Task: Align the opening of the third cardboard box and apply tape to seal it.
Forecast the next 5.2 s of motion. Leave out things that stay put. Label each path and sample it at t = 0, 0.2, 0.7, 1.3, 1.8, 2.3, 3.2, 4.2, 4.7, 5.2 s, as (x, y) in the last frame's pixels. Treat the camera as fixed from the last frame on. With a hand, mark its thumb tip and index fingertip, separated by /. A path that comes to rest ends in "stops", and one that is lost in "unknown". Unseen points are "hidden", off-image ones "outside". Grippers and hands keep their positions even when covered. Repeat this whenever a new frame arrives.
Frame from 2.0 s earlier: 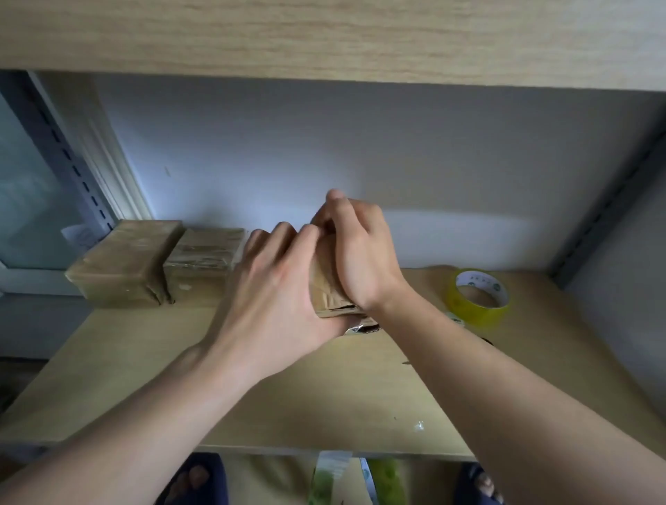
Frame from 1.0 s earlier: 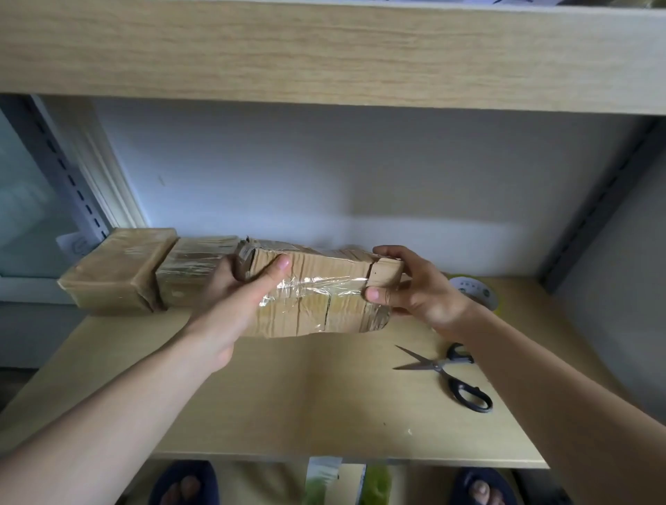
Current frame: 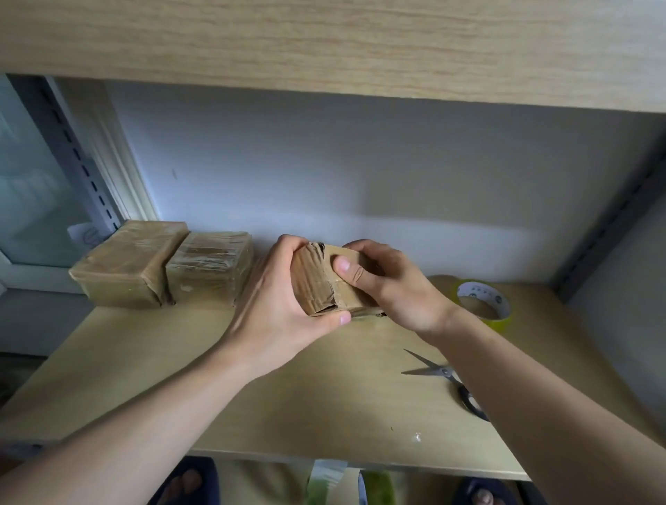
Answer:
long cardboard box with white label: (333, 281) (335, 282) (340, 268) (334, 283) (327, 292) (323, 263) (344, 281) (337, 315) (356, 342) (356, 342)
left hand: (348, 316)/(316, 259) (349, 316)/(319, 260) (365, 307)/(329, 216) (356, 333)/(322, 222) (332, 338)/(322, 256) (319, 270)/(285, 235) (309, 322)/(282, 259) (297, 317)/(288, 281) (353, 340)/(359, 323) (378, 403)/(384, 411)
right hand: (330, 259)/(333, 264) (323, 262)/(329, 262) (349, 259)/(351, 252) (339, 280)/(328, 258) (359, 289)/(352, 245) (355, 328)/(363, 223) (413, 307)/(403, 266) (387, 343)/(394, 316) (412, 364)/(410, 349) (405, 445)/(410, 450)

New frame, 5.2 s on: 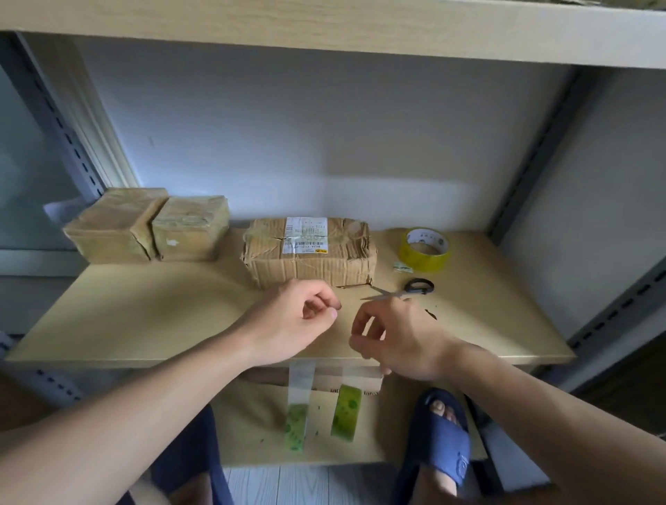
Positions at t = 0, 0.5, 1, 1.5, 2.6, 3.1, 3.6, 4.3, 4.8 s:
yellow tape roll with green print: (347, 412) (347, 412) (346, 420) (345, 403) (350, 441) (340, 421) (350, 391) (331, 320) (384, 277)
left hand: (334, 307)/(338, 313) (359, 343)/(347, 328) (373, 352)/(363, 337) (356, 348)/(356, 352) (319, 329)/(332, 346) (363, 344)/(349, 347) (401, 253)/(381, 276) (352, 151)/(352, 169) (229, 187)/(235, 200)
right hand: (355, 337)/(359, 339) (394, 363)/(394, 371) (402, 355)/(404, 370) (393, 355)/(400, 367) (356, 369)/(343, 385) (345, 368)/(343, 383) (380, 339)/(355, 308) (319, 310)/(353, 253) (361, 245)/(368, 249)

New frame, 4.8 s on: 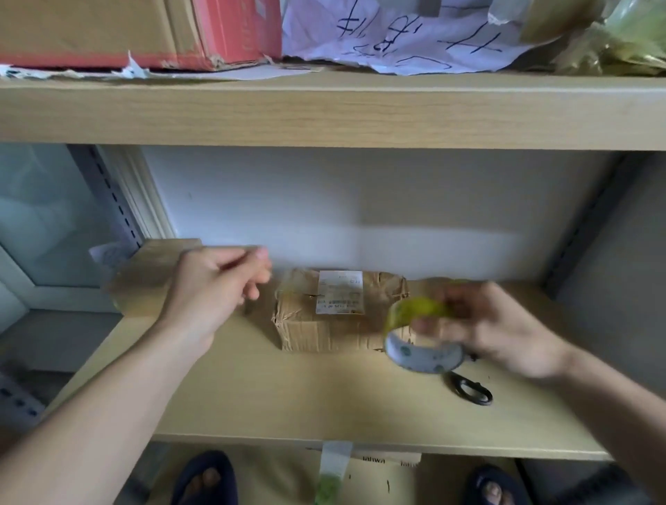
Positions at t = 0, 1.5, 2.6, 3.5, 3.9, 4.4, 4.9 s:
long cardboard box with white label: (340, 309) (340, 309) (340, 309) (345, 296) (346, 299) (354, 295) (360, 294)
yellow tape roll with green print: (424, 335) (432, 273) (419, 280) (425, 276) (426, 277) (429, 276) (451, 289)
left hand: (264, 251)/(269, 265) (275, 277)/(276, 282) (289, 288)/(286, 296) (295, 285)/(288, 309) (270, 284)/(272, 299) (376, 346)/(375, 266) (385, 339)/(379, 265)
right hand: (408, 322)/(413, 322) (430, 244)/(432, 262) (412, 251)/(427, 269) (441, 244)/(432, 260) (437, 245)/(430, 251) (432, 244)/(446, 276) (450, 255)/(445, 273)

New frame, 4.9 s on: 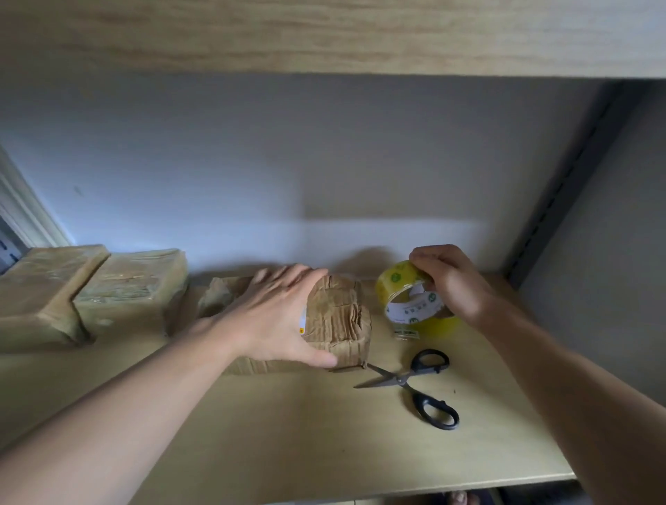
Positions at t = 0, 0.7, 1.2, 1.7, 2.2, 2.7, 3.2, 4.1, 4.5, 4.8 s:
long cardboard box with white label: (288, 321) (283, 324) (286, 325) (289, 321) (280, 318) (317, 306) (243, 305) (155, 368) (216, 371) (233, 368)
yellow tape roll with green print: (411, 293) (406, 297) (400, 302) (396, 302) (396, 306) (367, 187) (334, 217) (192, 306) (215, 323) (246, 312)
left hand: (334, 360)/(328, 267) (282, 354)/(261, 261) (279, 354)/(261, 264) (316, 359)/(300, 260) (371, 370)/(355, 271) (376, 289)/(343, 216) (254, 311)/(233, 214) (123, 400)/(142, 275) (181, 420)/(180, 315) (187, 415)/(189, 317)
right hand: (408, 253)/(404, 273) (406, 255)/(399, 265) (399, 261)/(408, 295) (393, 262)/(407, 291) (399, 265)/(402, 294) (405, 134)/(373, 162) (353, 160)/(380, 191) (156, 243)/(182, 271) (243, 283)/(245, 310) (248, 261)/(265, 305)

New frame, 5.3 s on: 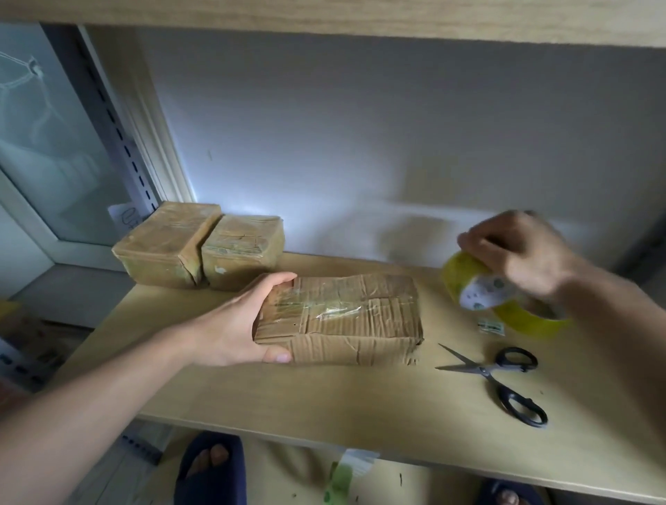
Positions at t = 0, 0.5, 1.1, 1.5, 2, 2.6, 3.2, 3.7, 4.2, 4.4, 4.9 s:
long cardboard box with white label: (338, 320) (337, 319) (339, 320) (338, 320) (339, 321) (337, 320) (357, 317) (354, 314) (356, 321) stops
yellow tape roll with green print: (478, 279) (470, 308) (474, 305) (477, 290) (478, 258) (465, 314) (469, 312) (470, 309) (455, 306) (451, 303) (464, 294)
black-handled scissors: (484, 370) (484, 370) (484, 370) (484, 370) (484, 370) (484, 370) (484, 370) (484, 370) (484, 370) (487, 374) (490, 388)
left hand: (288, 357)/(295, 275) (288, 359)/(296, 275) (289, 360)/(295, 275) (289, 360)/(296, 275) (290, 361)/(295, 275) (286, 362)/(294, 278) (431, 361)/(397, 258) (443, 336)/(424, 257) (450, 319)/(416, 255) (470, 260)/(439, 271) (461, 274)/(467, 275)
right hand: (457, 234)/(475, 264) (450, 269)/(485, 294) (453, 265)/(495, 291) (466, 250)/(505, 280) (460, 216)/(495, 254) (448, 283)/(482, 308) (453, 275)/(479, 303) (478, 261)/(490, 296) (497, 376)/(501, 361) (501, 385)/(506, 364) (520, 397)/(513, 384)

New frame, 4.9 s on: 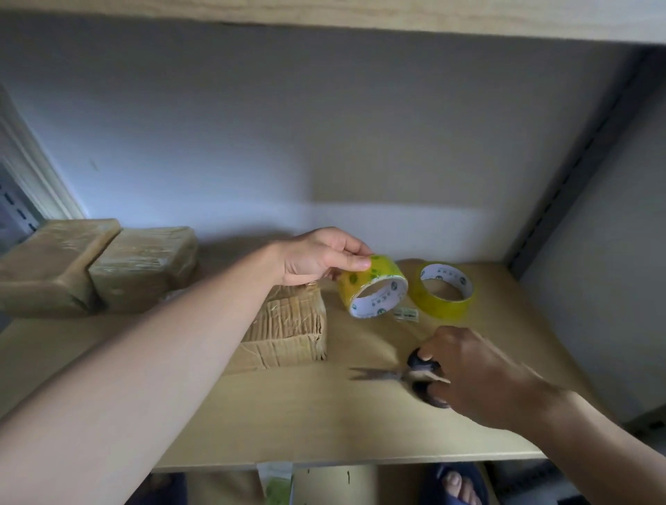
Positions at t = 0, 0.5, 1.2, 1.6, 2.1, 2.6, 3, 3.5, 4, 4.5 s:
long cardboard box with white label: (253, 329) (253, 329) (253, 329) (253, 329) (253, 329) (253, 329) (243, 325) (239, 322) (239, 322) (247, 311)
yellow tape roll with green print: (373, 286) (372, 284) (371, 284) (388, 269) (378, 261) (397, 246) (386, 278) stops
black-handled scissors: (404, 375) (382, 382) (352, 325) (347, 328) (407, 335) (397, 337) stops
left hand: (367, 268)/(375, 268) (373, 273)/(376, 269) (378, 275)/(379, 274) (369, 268)/(375, 261) (366, 261)/(371, 252) (376, 260)/(377, 238) (315, 367)/(288, 252) (315, 353)/(289, 255) (315, 349)/(292, 256) (317, 346)/(295, 254)
right hand: (429, 379)/(424, 367) (398, 394)/(406, 418) (345, 310)/(350, 352) (337, 327)/(351, 369) (428, 336)/(440, 353) (401, 238)/(395, 255) (389, 287)/(383, 291) (329, 277)/(338, 293) (324, 296)/(326, 327) (313, 243)/(307, 273)

